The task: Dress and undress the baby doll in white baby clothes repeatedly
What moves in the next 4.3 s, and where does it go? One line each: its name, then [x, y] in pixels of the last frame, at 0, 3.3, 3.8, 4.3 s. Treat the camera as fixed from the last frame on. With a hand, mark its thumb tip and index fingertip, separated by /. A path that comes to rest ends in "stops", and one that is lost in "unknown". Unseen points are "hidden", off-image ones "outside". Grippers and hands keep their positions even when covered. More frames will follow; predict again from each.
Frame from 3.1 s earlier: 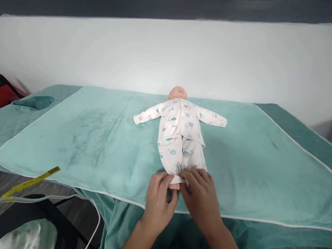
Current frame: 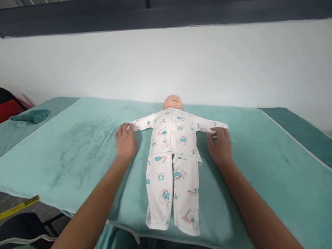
white baby garment with pale prints: hidden hidden [148, 184] [255, 167]

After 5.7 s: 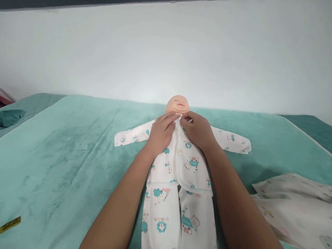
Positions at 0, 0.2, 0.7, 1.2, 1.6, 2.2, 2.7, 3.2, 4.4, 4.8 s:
left hand: [172, 123]/[182, 118] [172, 123]/[183, 118] [176, 131]/[183, 130] [178, 132]/[182, 132] [178, 132]/[183, 133] [176, 131]/[180, 131] [183, 156]/[186, 150] [185, 156]/[183, 153] [184, 150]/[183, 153] [183, 148]/[183, 152]
right hand: [183, 121]/[183, 125] [184, 118]/[183, 122] [191, 124]/[192, 128] [184, 139]/[185, 142] [186, 136]/[187, 139] [185, 133]/[189, 136] [189, 134]/[198, 144] [186, 158]/[194, 164] [187, 150]/[189, 150] [186, 150]/[189, 150]

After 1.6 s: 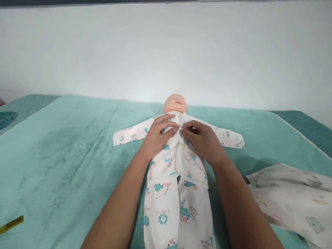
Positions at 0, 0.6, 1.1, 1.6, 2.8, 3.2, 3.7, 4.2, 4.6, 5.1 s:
white baby shirt with teal prints: [177, 149] [177, 147] [178, 149] [180, 149] [180, 147] [179, 147] [178, 147] [179, 147] [179, 147] [159, 138]
left hand: [176, 129]/[181, 129] [174, 128]/[178, 128] [181, 151]/[184, 146] [184, 151]/[181, 148] [182, 145]/[181, 148] [181, 144]/[182, 147] [181, 143]/[182, 145] [179, 148]/[178, 148] [175, 149]/[180, 149] [153, 123]/[152, 123]
right hand: [184, 132]/[185, 135] [183, 130]/[186, 132] [187, 130]/[195, 139] [184, 153]/[192, 158] [185, 145]/[187, 145] [184, 145]/[187, 145] [185, 145]/[187, 145] [183, 143]/[187, 144] [185, 145]/[189, 144] [194, 134]/[201, 137]

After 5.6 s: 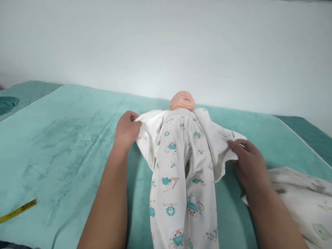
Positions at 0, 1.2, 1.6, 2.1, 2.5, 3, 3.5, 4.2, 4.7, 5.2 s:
baby doll with white cloth body: [182, 147] [182, 147] [179, 145] [184, 145] [201, 143] [185, 146] [185, 148] [182, 147] [177, 142] [174, 144]
white baby shirt with teal prints: [210, 142] [220, 150] [218, 158] [153, 145] [161, 147] [151, 148] [219, 157] [219, 156] [216, 152] [216, 151]
left hand: [141, 126]/[140, 120] [147, 118]/[151, 117] [148, 118]/[152, 122] [146, 117]/[150, 117] [141, 123]/[145, 116] [140, 129]/[147, 124] [146, 126]/[150, 111] [212, 136]/[210, 131] [197, 117]/[200, 115] [199, 118]/[202, 116]
right hand: [232, 141]/[233, 147] [211, 122]/[204, 121] [160, 120]/[158, 119] [158, 125]/[151, 121] [175, 114]/[168, 111] [165, 118]/[161, 113] [216, 128]/[210, 118] [218, 126]/[215, 120] [231, 125]/[231, 117] [242, 124]/[242, 117]

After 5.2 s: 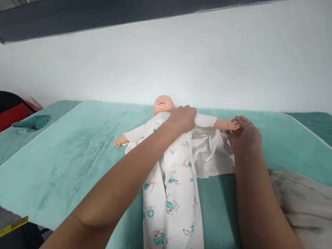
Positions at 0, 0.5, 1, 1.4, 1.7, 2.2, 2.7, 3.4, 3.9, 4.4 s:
white baby shirt with teal prints: [212, 154] [213, 162] stops
white baby pants with teal prints: [171, 190] [171, 183] [173, 196] [172, 208] [172, 217] [166, 224] [165, 231] [169, 236] outside hidden
left hand: [188, 123]/[192, 120] [169, 133]/[164, 122] [171, 140]/[164, 141] [159, 158]/[153, 154] [151, 181]/[147, 173] [151, 209]/[145, 188] outside/[151, 203] outside/[161, 221] outside outside/[108, 213]
right hand: [234, 125]/[235, 118] [180, 132]/[183, 127] [177, 136]/[186, 135] [188, 148]/[196, 157] [185, 177]/[193, 178] [182, 198]/[186, 193] outside/[184, 207] outside/[184, 234] outside unknown

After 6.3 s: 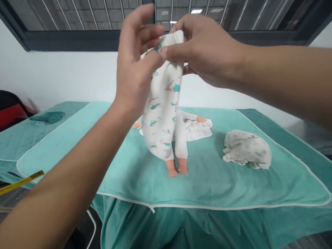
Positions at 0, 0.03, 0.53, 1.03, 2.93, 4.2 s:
baby doll with white cloth body: [179, 128] [179, 128] [179, 128] [179, 128] [121, 109] [131, 112]
white baby shirt with teal prints: [196, 130] [196, 130] [196, 130] [196, 130] [196, 130] [201, 121]
white baby pants with teal prints: [162, 100] [164, 100] [154, 148] [138, 144] [147, 152] hidden
left hand: [162, 62]/[154, 16] [164, 69]/[150, 29] [150, 143]/[146, 142] [133, 134]/[128, 130] [115, 116]/[112, 118] [183, 112]/[180, 110]
right hand: [163, 55]/[169, 41] [163, 52]/[169, 38] [160, 109]/[160, 106] [142, 151]/[142, 152] unknown

